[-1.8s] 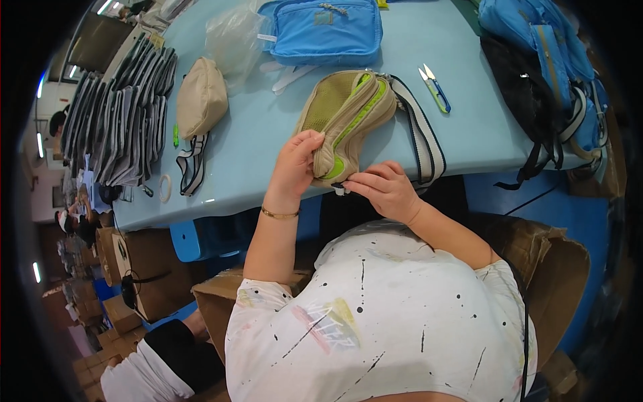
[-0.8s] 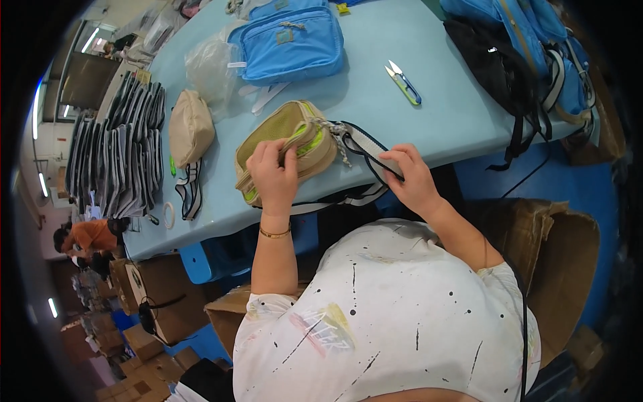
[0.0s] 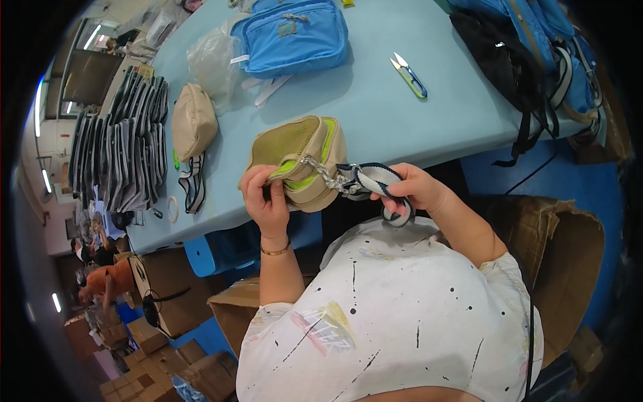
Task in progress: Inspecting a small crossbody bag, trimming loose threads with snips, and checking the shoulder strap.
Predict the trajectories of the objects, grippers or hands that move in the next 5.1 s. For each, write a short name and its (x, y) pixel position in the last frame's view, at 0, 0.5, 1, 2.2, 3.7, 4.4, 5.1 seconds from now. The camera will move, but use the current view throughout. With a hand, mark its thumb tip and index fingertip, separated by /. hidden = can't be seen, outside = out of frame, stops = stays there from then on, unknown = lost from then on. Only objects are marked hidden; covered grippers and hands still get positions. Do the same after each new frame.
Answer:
khaki crossbody bag with lime lining and striped strap: (297, 161) (282, 148) (285, 149) (275, 147) (283, 156) (257, 150) (253, 155)
left hand: (280, 174)/(273, 170) (324, 157)/(326, 130) (336, 137)/(340, 131) (329, 126)/(331, 117) (343, 145)/(343, 137) (267, 91)/(270, 81) (338, 219)/(336, 199)
right hand: (387, 191)/(372, 195) (391, 189)/(388, 180) (430, 162)/(422, 136) (362, 146)/(351, 150) (353, 148)/(355, 155) (410, 154)/(409, 140) (365, 207)/(364, 201)

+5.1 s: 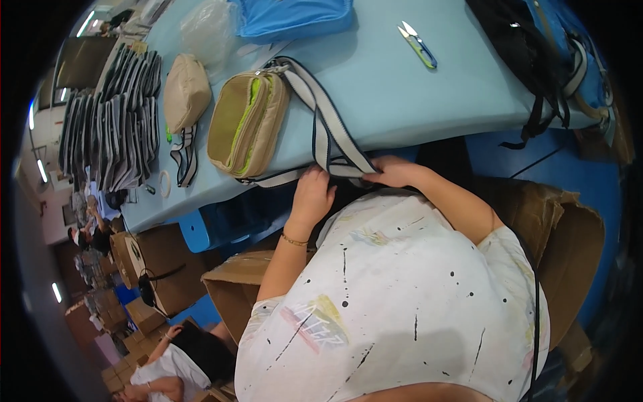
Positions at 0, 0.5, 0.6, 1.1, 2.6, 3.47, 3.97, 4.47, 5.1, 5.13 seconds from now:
khaki crossbody bag with lime lining and striped strap: (248, 123) (250, 124) (249, 126) (249, 125) (247, 131) (293, 158) (331, 190) (392, 225) (410, 196) (410, 195)
left hand: (336, 191)/(336, 169) (355, 202)/(349, 176) (343, 203)/(335, 177) (337, 228)/(335, 214) (377, 231)/(382, 227) (271, 102)/(246, 79) (286, 193)/(263, 174) (323, 226)/(338, 165) (332, 209)/(357, 166) (323, 199)/(343, 155)
right hand: (366, 179)/(364, 172) (405, 103)/(391, 102) (403, 108)/(393, 95) (382, 171)/(378, 128) (400, 227)/(382, 201) (510, 153)/(534, 110) (523, 124)/(540, 68) (408, 228)/(371, 90) (440, 168)/(419, 113) (441, 168)/(418, 115)

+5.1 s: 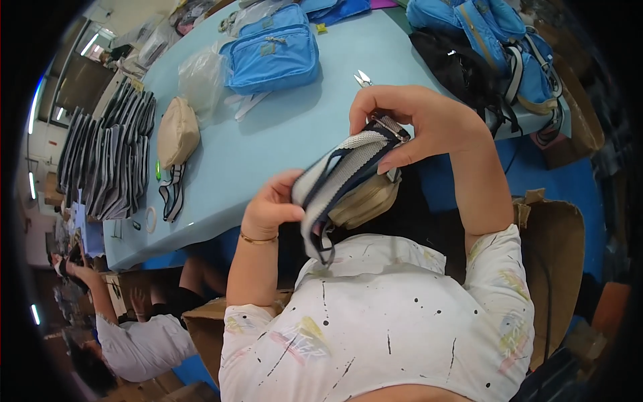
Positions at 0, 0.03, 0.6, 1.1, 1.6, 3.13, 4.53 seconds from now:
khaki crossbody bag with lime lining and striped strap: (364, 199) (364, 199) (368, 180) (378, 180) (346, 184) (371, 224) (344, 188)
left hand: (301, 221)/(321, 186) (293, 212)/(309, 177) (315, 185)/(290, 138) (276, 180)/(272, 170) (263, 180)/(244, 167) (322, 203)/(323, 200) (230, 199)/(246, 189)
right hand: (382, 167)/(358, 127) (383, 168)/(359, 129) (365, 149)/(343, 109) (493, 62)/(478, 32) (515, 66)/(503, 59) (602, 122)/(587, 69) (504, 80)/(502, 67)

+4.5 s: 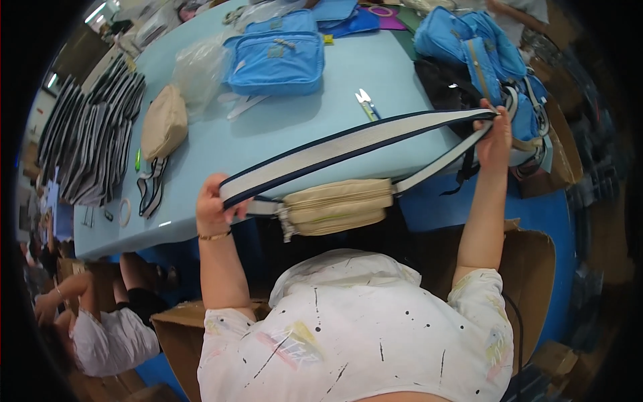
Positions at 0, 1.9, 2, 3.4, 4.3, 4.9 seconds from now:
khaki crossbody bag with lime lining and striped strap: (337, 207) (341, 202) (340, 203) (341, 214) (339, 217) (333, 220)
left hand: (217, 206)/(233, 196) (243, 189)/(259, 152) (242, 187)/(256, 150) (307, 253)/(297, 236) (301, 262)/(300, 259) (301, 252)/(307, 247)
right hand: (497, 119)/(498, 106) (504, 112)/(494, 103) (503, 111)/(495, 103) (320, 241)/(315, 239) (336, 265)/(334, 263) (321, 269)/(313, 266)

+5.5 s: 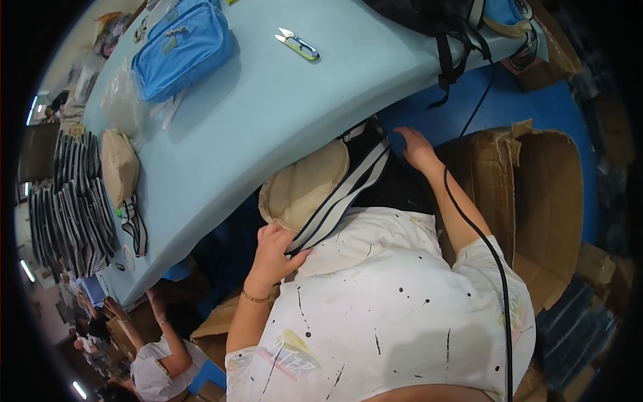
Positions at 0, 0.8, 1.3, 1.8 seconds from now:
khaki crossbody bag with lime lining and striped strap: (304, 185) (252, 266) (309, 251) (281, 244)
left hand: (308, 253)/(298, 236) (211, 279)/(199, 265) (267, 274)/(256, 255) (205, 245)/(209, 224)
right hand: (406, 146)/(395, 134) (441, 94)/(414, 74) (540, 13)/outside unknown

